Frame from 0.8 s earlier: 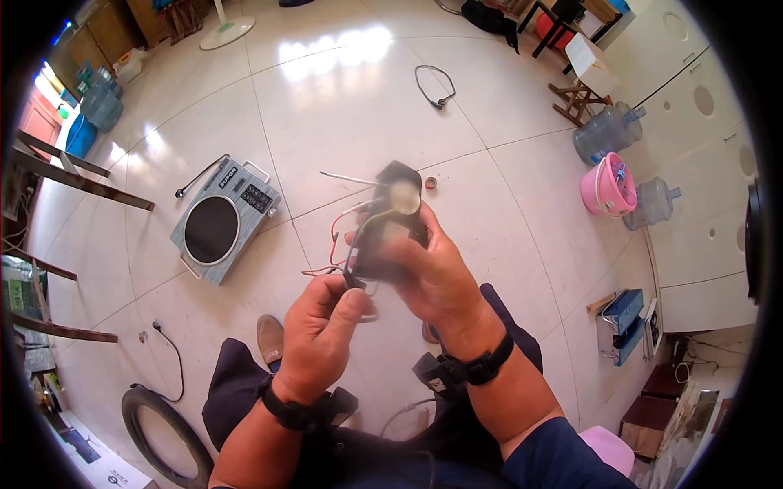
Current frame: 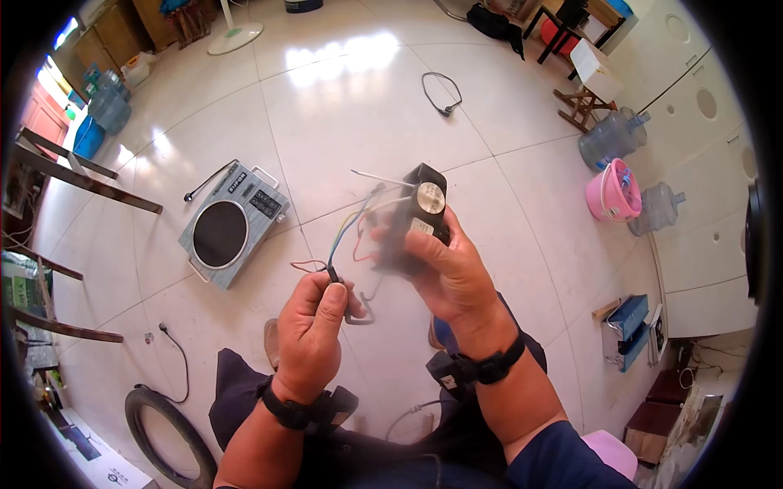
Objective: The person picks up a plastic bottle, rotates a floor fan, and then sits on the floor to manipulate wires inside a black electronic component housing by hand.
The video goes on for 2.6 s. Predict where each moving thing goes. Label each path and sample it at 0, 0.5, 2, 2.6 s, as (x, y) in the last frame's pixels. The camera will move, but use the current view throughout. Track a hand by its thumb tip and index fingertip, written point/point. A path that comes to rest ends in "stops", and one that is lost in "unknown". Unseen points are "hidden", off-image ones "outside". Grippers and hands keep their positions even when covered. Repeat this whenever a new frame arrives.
black electronic component housing: (414, 218) (420, 217) (416, 236) (363, 322)
black power cord with exposed colored wires: (355, 320) (354, 320) (287, 304) (262, 300)
left hand: (334, 287)/(349, 289) (325, 285)/(343, 287) (222, 260)/(248, 264) (183, 270)/(208, 272)
right hand: (409, 236)/(409, 196) (420, 224)/(416, 194) (428, 214)/(414, 218) (363, 323)/(368, 313)

